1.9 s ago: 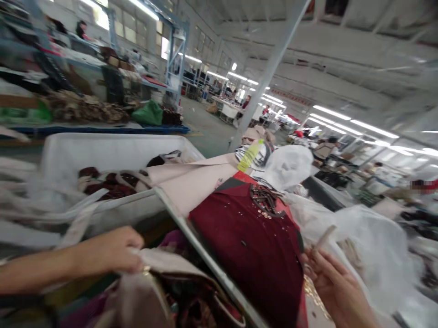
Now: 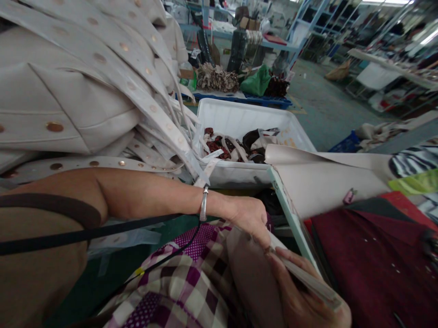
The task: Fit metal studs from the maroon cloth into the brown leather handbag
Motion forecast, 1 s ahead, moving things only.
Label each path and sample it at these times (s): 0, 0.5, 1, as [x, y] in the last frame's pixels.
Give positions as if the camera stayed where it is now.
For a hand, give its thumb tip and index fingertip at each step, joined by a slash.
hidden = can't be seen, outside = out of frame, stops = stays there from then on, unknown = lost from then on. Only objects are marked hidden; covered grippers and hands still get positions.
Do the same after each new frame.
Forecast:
beige leather handbag with gold zipper: [260, 278] [294, 294] outside
short beige leather pull strip: [308, 279] outside outside
left hand: [271, 254]/[254, 239] [288, 247]/[266, 226] outside

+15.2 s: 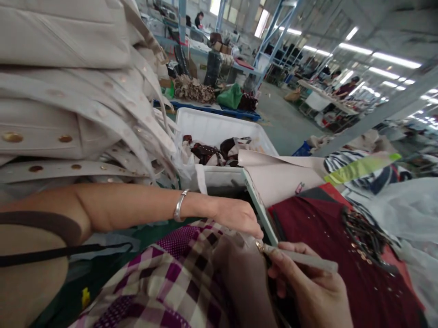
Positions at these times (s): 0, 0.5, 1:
beige leather handbag with gold zipper: [248, 282] [250, 283] [279, 288]
short beige leather pull strip: [302, 259] [306, 281] outside
left hand: [260, 238]/[243, 236] [260, 243]/[243, 237] [273, 236]/[265, 222]
right hand: [270, 251]/[272, 251] [275, 254]/[275, 263] outside

